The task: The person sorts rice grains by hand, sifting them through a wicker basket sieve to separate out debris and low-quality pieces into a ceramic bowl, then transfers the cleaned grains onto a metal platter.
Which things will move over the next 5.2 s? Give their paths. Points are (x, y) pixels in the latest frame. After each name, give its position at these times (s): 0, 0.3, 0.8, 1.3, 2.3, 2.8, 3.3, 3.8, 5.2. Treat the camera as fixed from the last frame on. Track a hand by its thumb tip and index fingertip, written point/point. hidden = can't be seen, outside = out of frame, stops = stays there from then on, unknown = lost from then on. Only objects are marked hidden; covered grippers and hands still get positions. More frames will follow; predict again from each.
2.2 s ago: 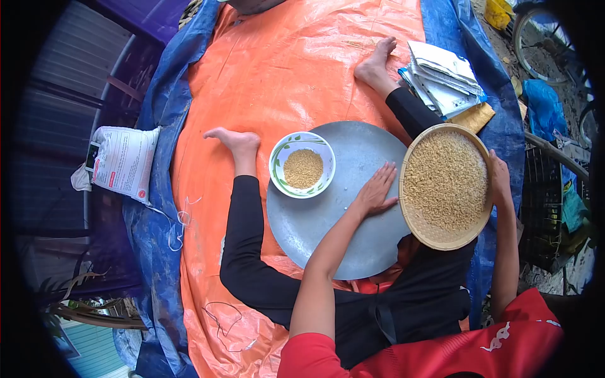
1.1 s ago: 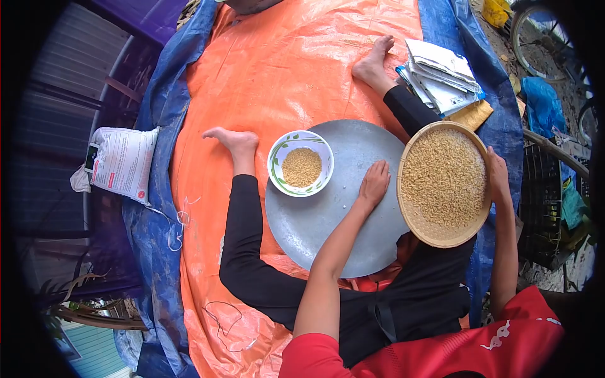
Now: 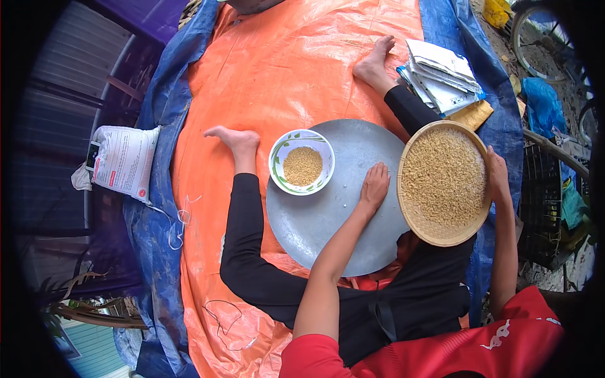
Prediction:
left hand: (389, 177)/(385, 166) (388, 179)/(388, 168) (391, 181)/(393, 175) (394, 182)/(394, 180) (391, 185)/(392, 182) (388, 186)/(391, 180) (385, 192)/(388, 189) (420, 132)/(419, 127) (378, 175)/(382, 168)

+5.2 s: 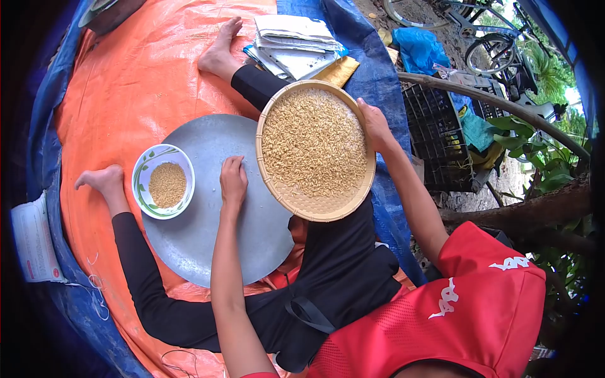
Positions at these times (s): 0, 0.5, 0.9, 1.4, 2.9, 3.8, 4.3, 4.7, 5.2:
left hand: (241, 166)/(244, 158) (248, 169)/(249, 161) (252, 171)/(252, 161) (255, 174)/(248, 164) (233, 143)/(231, 144) (247, 167)/(239, 168) (242, 168)/(238, 172) (234, 157)/(232, 163) (232, 153)/(231, 155)

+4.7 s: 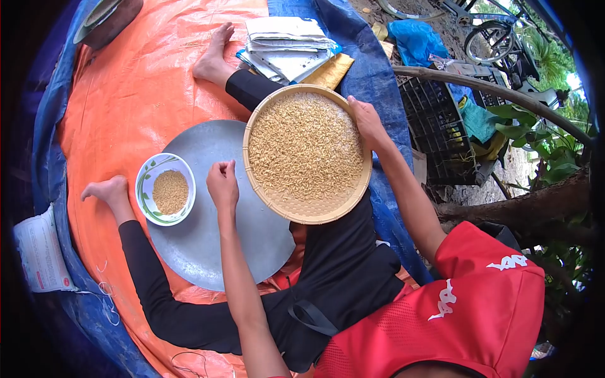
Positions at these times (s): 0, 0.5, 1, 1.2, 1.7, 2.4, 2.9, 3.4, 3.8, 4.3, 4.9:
round wicker sieve with rice grains: (307, 154) (308, 154) (307, 154) (308, 153) (307, 154) (307, 154) (308, 154) (307, 155) (258, 198) (231, 217) (230, 220)
left hand: (231, 162)/(230, 168) (227, 159)/(226, 161) (271, 188)/(267, 187) (271, 187)/(268, 184) (267, 188)/(266, 184) (268, 186)/(264, 178) (256, 209)/(258, 207) (253, 211)/(253, 211) (179, 232)/(176, 230) (178, 233)/(177, 231) (202, 222)/(201, 219)
right hand: (351, 97)/(339, 111) (351, 97)/(339, 110) (349, 97)/(339, 110) (351, 97)/(339, 111) (351, 97)/(338, 111) (350, 97)/(339, 110) (349, 98)/(339, 109) (347, 96)/(338, 111) (271, 126)/(274, 136) (235, 164)/(243, 172) (233, 158)/(238, 153)

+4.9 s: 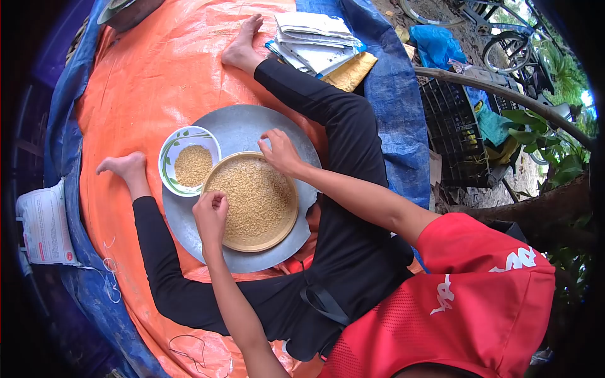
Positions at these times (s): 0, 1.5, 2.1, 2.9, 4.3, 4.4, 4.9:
left hand: (223, 198)/(222, 195) (238, 210)/(241, 211) (237, 213)/(239, 211) (234, 214)/(233, 214) (235, 205)/(234, 204) stops
right hand: (259, 139)/(264, 136) (247, 177)/(246, 182) (252, 187)/(250, 191) (248, 184)/(246, 189) stops

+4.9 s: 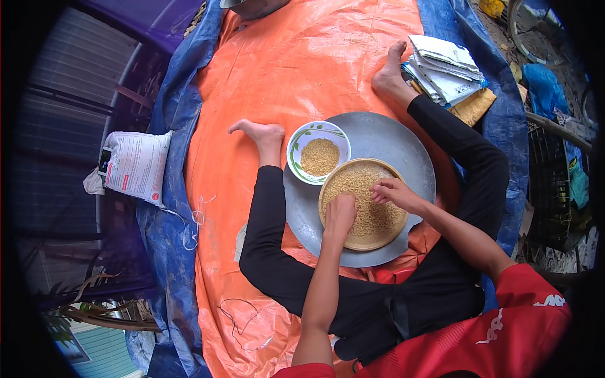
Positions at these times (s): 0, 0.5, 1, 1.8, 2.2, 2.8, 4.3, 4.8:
left hand: (351, 202)/(351, 203) (356, 205)/(352, 203) (349, 207)/(348, 208) (358, 219)/(350, 216) (353, 215)/(352, 215) (361, 205)/(350, 210) (360, 204)/(353, 209) (365, 195)/(359, 208)

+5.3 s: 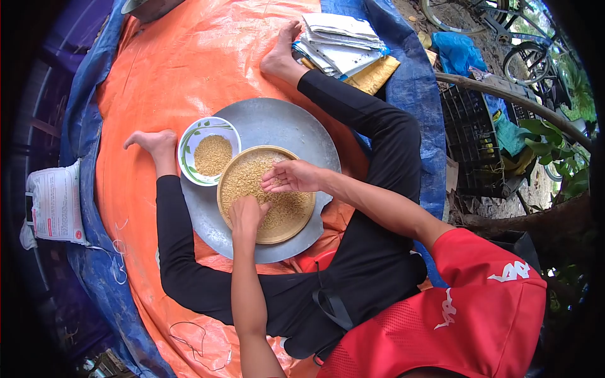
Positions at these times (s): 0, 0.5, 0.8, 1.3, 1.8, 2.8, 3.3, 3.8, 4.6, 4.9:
left hand: (267, 205)/(253, 209) (260, 194)/(253, 203) (270, 185)/(265, 200) (255, 188)/(254, 189) (248, 200)/(242, 200) (244, 191)/(240, 191) (257, 193)/(250, 188) (252, 194)/(251, 190) (241, 193)/(243, 189) (241, 194)/(242, 192)
right hand: (274, 162)/(264, 179) (273, 171)/(267, 186) (273, 178)/(266, 191) (274, 175)/(264, 189) (279, 161)/(267, 174) (258, 176)/(249, 166) (265, 188)/(267, 194) (267, 194)/(268, 195) stops

